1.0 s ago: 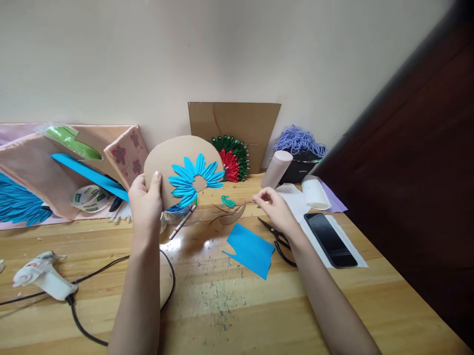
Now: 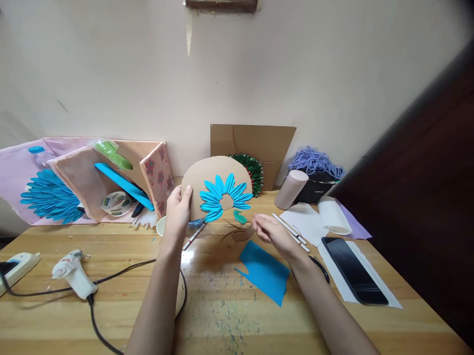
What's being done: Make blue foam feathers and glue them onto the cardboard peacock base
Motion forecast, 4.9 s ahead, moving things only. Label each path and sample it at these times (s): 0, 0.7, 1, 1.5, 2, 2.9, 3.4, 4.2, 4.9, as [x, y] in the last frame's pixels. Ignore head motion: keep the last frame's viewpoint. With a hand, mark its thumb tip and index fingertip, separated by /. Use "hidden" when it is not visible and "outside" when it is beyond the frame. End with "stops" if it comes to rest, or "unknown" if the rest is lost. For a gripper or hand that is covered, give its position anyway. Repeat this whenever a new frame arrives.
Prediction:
round cardboard base with blue feathers: [217, 188] [226, 195] [230, 199] [233, 210] [183, 174] [243, 190] stops
left hand: [194, 186]/[196, 186] [203, 189]/[204, 188] [209, 191]/[210, 190] [216, 197]/[217, 197] [197, 186]/[199, 186] [227, 187]/[227, 187] [301, 237]/[295, 230] [279, 217]/[278, 218] [286, 227]/[287, 230]
right hand: [254, 214]/[255, 229] [266, 211]/[266, 220] [279, 188]/[267, 192] [278, 183]/[274, 184] [311, 250]/[298, 249] [292, 248]/[287, 257] [290, 229]/[275, 215] [296, 228]/[275, 214] [309, 240]/[298, 263]

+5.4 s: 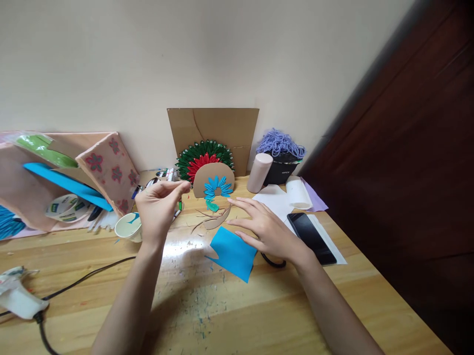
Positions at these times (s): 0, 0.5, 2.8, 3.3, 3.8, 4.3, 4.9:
blue foam sheet: [234, 253] [234, 253] [234, 253] [234, 253] [234, 253] [227, 255] [193, 216]
green peacock body cutout: [212, 206] [212, 206] [212, 206] [212, 208] [209, 202] [191, 220] [187, 243]
left hand: [188, 183]/[185, 183] [136, 198]/[137, 211] [165, 194]/[167, 197] [217, 212]/[208, 202] [214, 207]/[211, 208] [195, 225]/[198, 233] [191, 245]/[193, 257]
right hand: [238, 232]/[227, 226] [231, 242]/[221, 237] unknown

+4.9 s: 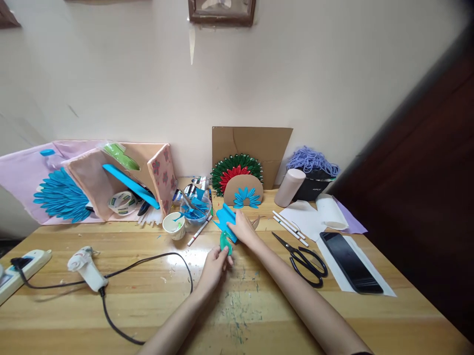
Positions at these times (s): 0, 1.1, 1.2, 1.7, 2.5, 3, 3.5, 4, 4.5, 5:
green peacock body cutout: [226, 244] [234, 254] [239, 258] stops
black and blue marker with green cap: [211, 203] [222, 204] [231, 201] [274, 264] [265, 254] [266, 254] [266, 253] [265, 253] [261, 263] [264, 290]
left hand: [231, 246]/[230, 259] [236, 262]/[234, 248] [238, 265]/[231, 249] [256, 285]/[257, 287] [237, 271]/[241, 276] [237, 270]/[240, 275] [238, 271]/[240, 276] [238, 271]/[240, 275] [240, 277]/[241, 274] [239, 296]/[237, 299]
right hand: [229, 223]/[232, 214] [220, 205]/[223, 209] [227, 209]/[231, 214] [252, 274]/[255, 278] [249, 260]/[247, 260] [250, 263]/[247, 262] [252, 265]/[248, 265] [253, 270]/[251, 271] [248, 272]/[242, 272] [244, 296]/[239, 296]

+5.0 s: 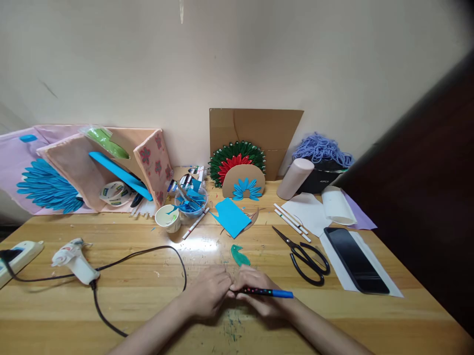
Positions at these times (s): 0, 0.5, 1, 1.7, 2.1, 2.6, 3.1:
black and blue marker with green cap: [261, 292] [209, 220] [217, 212] [212, 216] stops
thin curved cardboard strip: hidden hidden hidden hidden [231, 212] [287, 274] [286, 256]
left hand: [234, 294]/[231, 295] [212, 233]/[205, 244] [221, 230]/[218, 233] [216, 232]/[214, 236] [219, 228]/[216, 234] [257, 265]/[256, 273] [242, 234]/[244, 221]
right hand: [238, 295]/[233, 295] [245, 259]/[246, 248] [254, 248]/[247, 251] [253, 249]/[247, 253] [254, 248]/[248, 252] [277, 248]/[272, 246] [285, 242]/[284, 242]

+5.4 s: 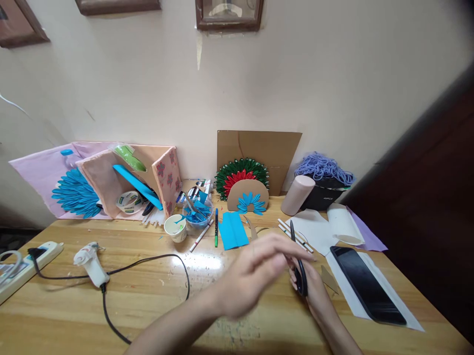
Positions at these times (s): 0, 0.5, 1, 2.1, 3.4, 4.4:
black scissors: [298, 261] [293, 286] [289, 268] [321, 275] [292, 291] [301, 281]
irregular cardboard piece: hidden hidden hidden [283, 277] [265, 226] [269, 236]
right hand: [294, 256]/[288, 258] [288, 260]/[282, 261] [287, 263]/[280, 262] [300, 274]/[301, 272] [312, 302]/[275, 298] [318, 278]/[282, 282]

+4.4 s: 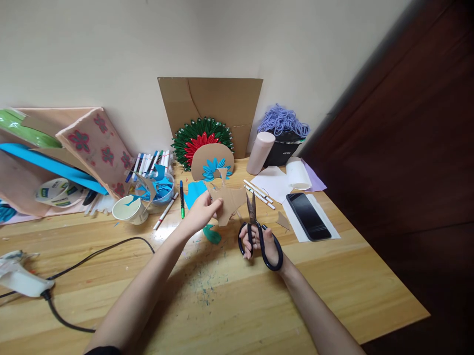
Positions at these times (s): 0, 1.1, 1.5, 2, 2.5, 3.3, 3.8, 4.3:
black scissors: [256, 234] [243, 244] [245, 248] [244, 247] [242, 251] [242, 248] [244, 248] [247, 254]
irregular cardboard piece: [228, 200] [219, 202] [225, 209] [225, 209] [221, 205] [224, 208] [228, 210] [212, 205]
left hand: [226, 198]/[226, 198] [215, 191]/[218, 193] [222, 198]/[230, 196] [222, 196]/[227, 195] [217, 193]/[220, 197] [222, 196]/[225, 194] [227, 198]/[230, 194] [209, 192]/[212, 189]
right hand: [270, 228]/[242, 238] [238, 244]/[238, 252] [244, 247]/[235, 255] [257, 246]/[235, 257] [253, 249]/[233, 261] [244, 250]/[237, 257] [240, 248]/[237, 255] [264, 250]/[240, 270]

